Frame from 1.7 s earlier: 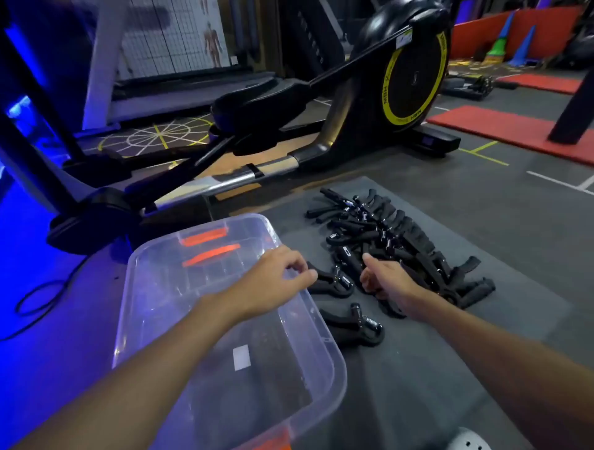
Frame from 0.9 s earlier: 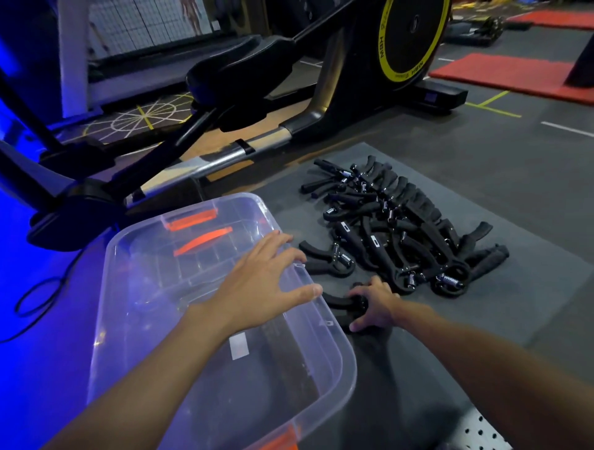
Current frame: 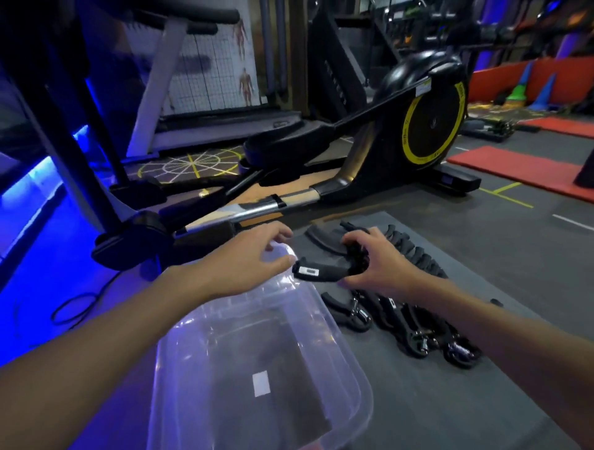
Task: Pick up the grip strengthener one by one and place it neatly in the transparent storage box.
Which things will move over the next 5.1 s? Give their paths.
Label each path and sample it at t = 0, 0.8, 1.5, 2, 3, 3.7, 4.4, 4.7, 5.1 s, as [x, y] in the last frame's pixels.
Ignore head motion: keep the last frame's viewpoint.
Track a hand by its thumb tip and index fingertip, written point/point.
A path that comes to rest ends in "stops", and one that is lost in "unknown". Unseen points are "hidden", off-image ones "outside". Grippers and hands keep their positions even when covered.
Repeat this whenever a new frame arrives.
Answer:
black grip strengthener: [336, 258] [196, 274] [185, 267] [197, 268] [217, 313] [224, 316] stops
left hand: [295, 256]/[295, 233] [213, 262]/[209, 252] [188, 265]/[194, 248] [199, 269]/[202, 256] [174, 328]/[179, 300] [177, 337]/[177, 283] [176, 339]/[177, 286] stops
right hand: [338, 285]/[339, 242] [232, 281]/[237, 262] [237, 263]/[226, 258] [248, 258]/[241, 227] [248, 301]/[237, 299] [251, 312]/[248, 302] [242, 314]/[249, 296] stops

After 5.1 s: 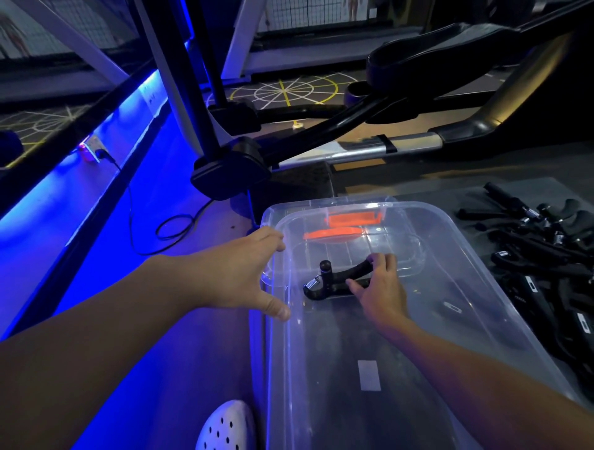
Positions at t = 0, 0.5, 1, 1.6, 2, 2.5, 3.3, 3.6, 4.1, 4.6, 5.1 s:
black grip strengthener: hidden hidden [567, 340] [509, 318] [494, 329] [492, 336] [554, 313] outside outside [496, 230] [454, 237]
left hand: [293, 317]/[290, 244] [308, 291]/[314, 236] [458, 289]/[454, 263] [552, 348]/[518, 274] [550, 347]/[512, 274] [546, 347]/[511, 276] [522, 320]/[503, 280] [551, 274]/[539, 242] [498, 267]/[479, 227] [421, 219]/[412, 216] [373, 223]/[373, 224]
right hand: [350, 281]/[367, 263] [357, 257]/[378, 238] [531, 248]/[549, 245] [496, 340]/[515, 307] [485, 349]/[502, 309] [498, 361]/[496, 339] [542, 313]/[546, 301] outside [532, 227]/[563, 214] [476, 214]/[488, 197] [482, 223]/[483, 204]

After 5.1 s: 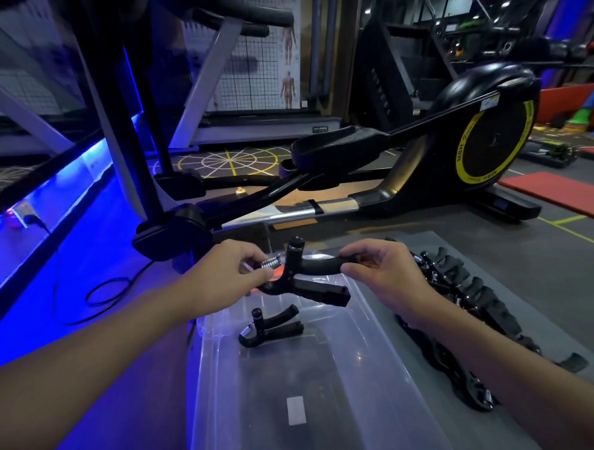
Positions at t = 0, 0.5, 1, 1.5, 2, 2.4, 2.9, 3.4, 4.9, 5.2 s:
black grip strengthener: [302, 276] [293, 299] [279, 304] [266, 324] [265, 337] stops
left hand: [274, 272]/[274, 273] [277, 292]/[285, 275] [268, 297]/[274, 282] [230, 333]/[240, 294] [218, 363]/[220, 302] [217, 364]/[219, 306] [219, 364]/[219, 307] [218, 365]/[219, 305] [223, 352]/[231, 298] [282, 310]/[281, 296]
right hand: [341, 268]/[337, 256] [321, 281]/[316, 274] [316, 289]/[309, 281] [293, 311]/[283, 308] [291, 328]/[282, 323] [293, 330]/[287, 320] [287, 331]/[288, 315] [278, 334]/[286, 314] [286, 317]/[292, 295] [316, 280]/[313, 264]

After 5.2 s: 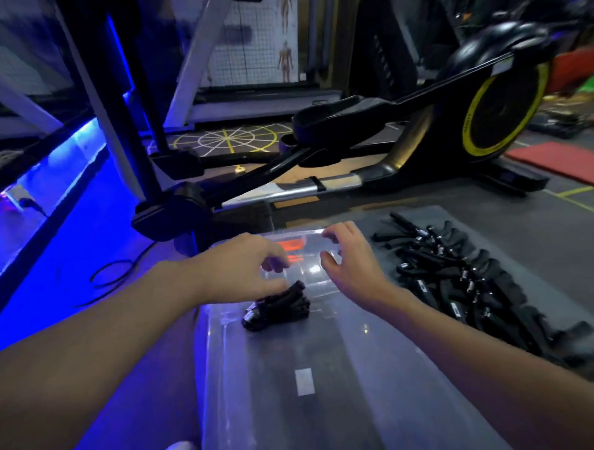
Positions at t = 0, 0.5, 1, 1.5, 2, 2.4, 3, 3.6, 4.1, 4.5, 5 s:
black grip strengthener: [466, 317] [467, 321] [468, 324] [453, 343] [449, 340] [446, 276] [368, 242] [333, 263] [325, 256] [315, 276] [294, 282]
left hand: [292, 283]/[290, 269] [417, 323]/[398, 289] [430, 338]/[406, 300] [431, 338]/[404, 302] [430, 339]/[407, 304] [401, 303]/[395, 281] [329, 267]/[335, 227] [303, 252]/[312, 233] [294, 240]/[298, 228] [304, 257]/[306, 242] [281, 263]/[286, 251]
right hand: [325, 253]/[321, 237] [446, 314]/[447, 302] [462, 346]/[479, 324] [442, 350]/[455, 328] [445, 354]/[453, 322] [436, 293]/[454, 253] [374, 276]/[382, 176] [345, 296]/[342, 196] [364, 261]/[367, 194] [356, 260]/[345, 237] [331, 264]/[325, 256]

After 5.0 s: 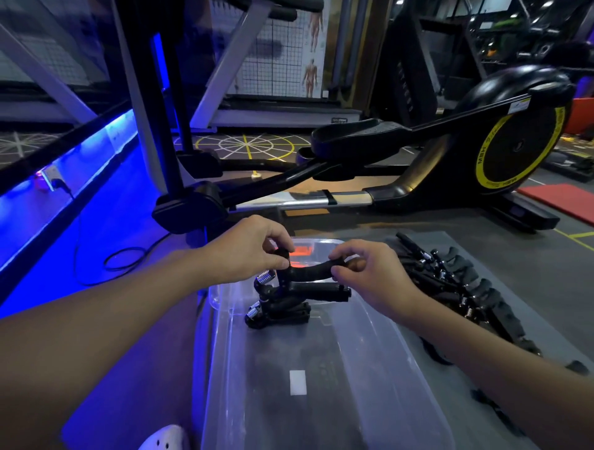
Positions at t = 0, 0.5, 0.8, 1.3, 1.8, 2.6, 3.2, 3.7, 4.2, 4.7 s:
black grip strengthener: [299, 282] [281, 306] [278, 318] [278, 321] [277, 320] [277, 321] [277, 321] [277, 320] [278, 326] [278, 326]
left hand: [289, 263]/[295, 253] [238, 285]/[250, 262] [233, 308]/[244, 265] [234, 315]/[247, 267] [234, 316]/[248, 270] [234, 316]/[250, 271] [234, 316]/[250, 274] [234, 316]/[250, 274] [238, 309]/[253, 269] [340, 288]/[339, 272]
right hand: [334, 270]/[330, 262] [306, 297]/[298, 291] [301, 309]/[292, 301] [303, 318]/[299, 304] [295, 315]/[301, 304] [291, 321]/[296, 292] [286, 321]/[297, 295] [285, 319]/[300, 285] [297, 308]/[308, 273] [379, 274]/[382, 246]

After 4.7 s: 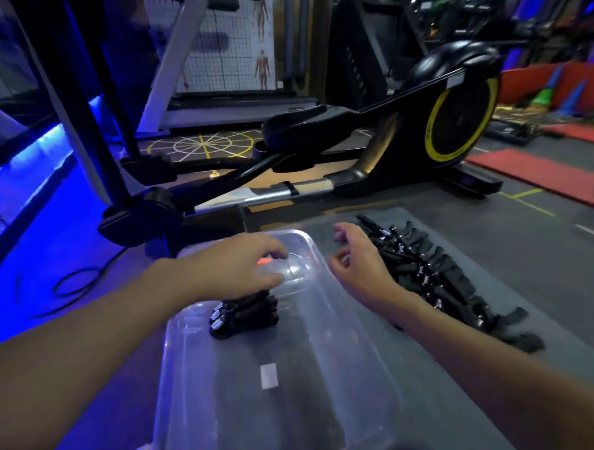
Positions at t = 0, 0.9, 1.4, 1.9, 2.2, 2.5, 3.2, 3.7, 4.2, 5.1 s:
black grip strengthener: [382, 295] [393, 295] [396, 302] [395, 282] [378, 243] [334, 221] [293, 227] [284, 243] [278, 253] [247, 277]
left hand: [287, 277]/[288, 261] [359, 306]/[342, 281] [356, 306]/[343, 282] [352, 293]/[341, 275] [327, 265]/[321, 252] [305, 268]/[301, 223] [285, 279]/[282, 217] [265, 279]/[270, 210] [260, 249]/[273, 213] [227, 274]/[235, 259]
right hand: [331, 257]/[331, 230] [386, 311]/[408, 290] [390, 314]/[415, 293] [382, 295]/[404, 264] [366, 258]/[396, 198] [325, 245]/[347, 167] [290, 257]/[299, 182] [307, 231]/[306, 194] [309, 235]/[304, 215] [279, 264]/[272, 254]

